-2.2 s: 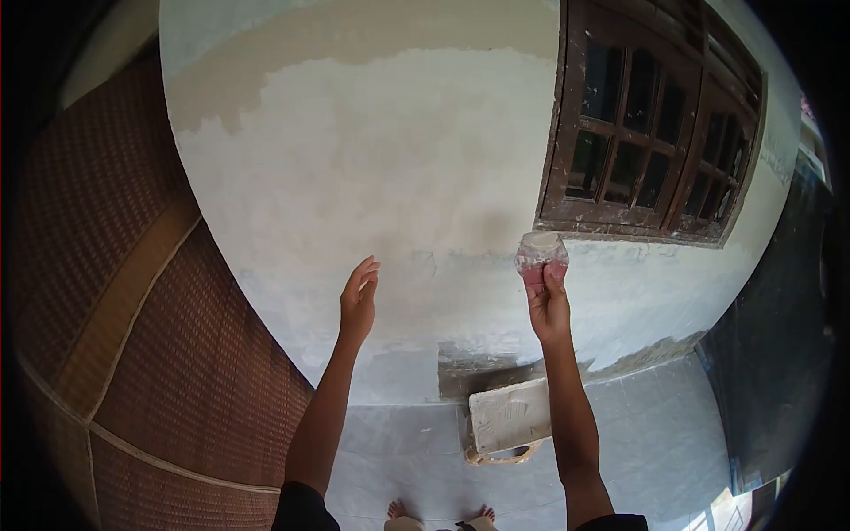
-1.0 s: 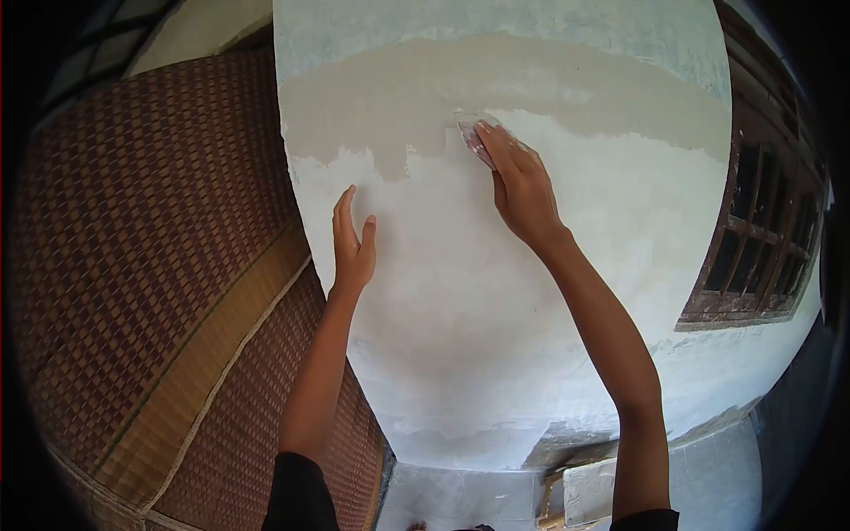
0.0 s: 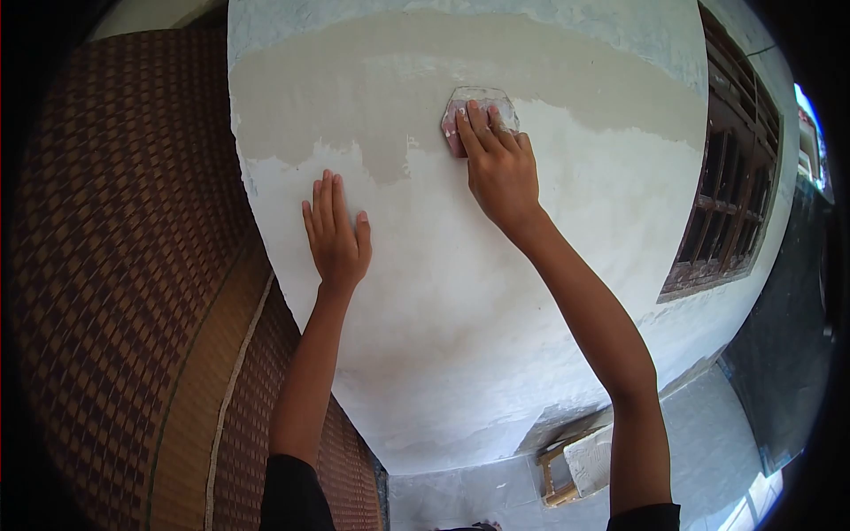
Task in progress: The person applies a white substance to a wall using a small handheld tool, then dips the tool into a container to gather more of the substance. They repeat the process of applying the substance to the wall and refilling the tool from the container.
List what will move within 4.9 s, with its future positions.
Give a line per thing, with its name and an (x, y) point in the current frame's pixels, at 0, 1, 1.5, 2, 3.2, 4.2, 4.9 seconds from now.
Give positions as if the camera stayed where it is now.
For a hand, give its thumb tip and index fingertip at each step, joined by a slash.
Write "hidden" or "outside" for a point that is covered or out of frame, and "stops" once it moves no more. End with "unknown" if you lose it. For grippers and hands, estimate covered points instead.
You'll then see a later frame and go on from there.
small red plastic putty scraper: (479, 121) (525, 133) (531, 111) (520, 107) (539, 102) (485, 98) (550, 101)
right hand: (474, 143)/(464, 116) (532, 139)/(534, 118) (541, 103)/(544, 104) (535, 98)/(542, 99) (546, 93)/(552, 94) (506, 92)/(519, 88) (550, 92)/(557, 93)

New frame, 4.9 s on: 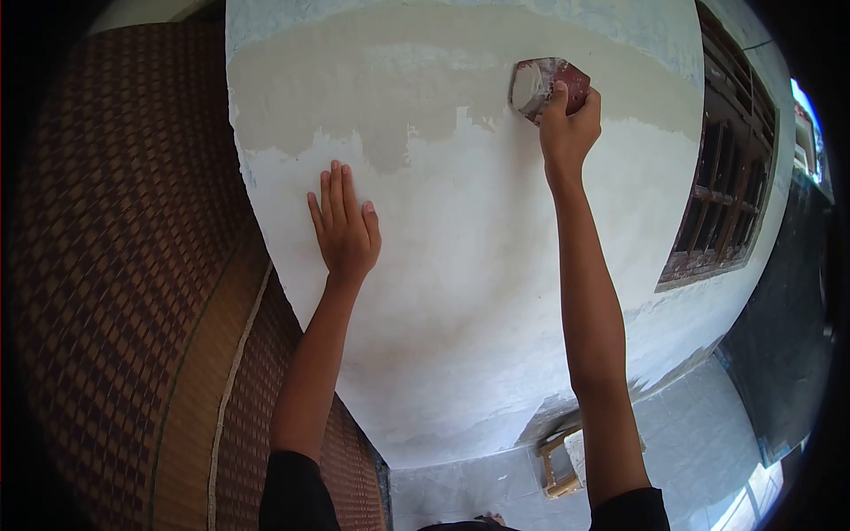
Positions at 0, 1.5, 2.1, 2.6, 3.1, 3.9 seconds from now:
small red plastic putty scraper: (549, 90) (503, 79) (555, 82) (572, 89) (589, 87) (560, 93)
right hand: (549, 82)/(556, 83) (520, 73)/(530, 73) (555, 74)/(563, 76) (574, 78)/(579, 83) (591, 77)/(593, 82) (569, 86)/(574, 91)

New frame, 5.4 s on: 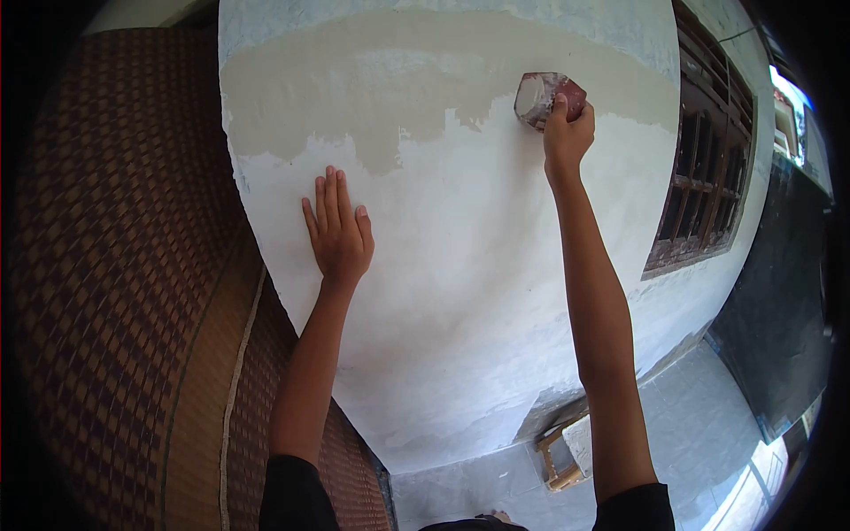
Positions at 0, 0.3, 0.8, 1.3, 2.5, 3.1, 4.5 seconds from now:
small red plastic putty scraper: (549, 101) (489, 94) (486, 93) (469, 88) (652, 373) (661, 407) (622, 438)
right hand: (555, 93)/(558, 95) (511, 86)/(518, 85) (502, 85)/(512, 83) (487, 80)/(498, 77) (661, 371)/(656, 368) (668, 405)/(664, 402) (628, 435)/(624, 434)

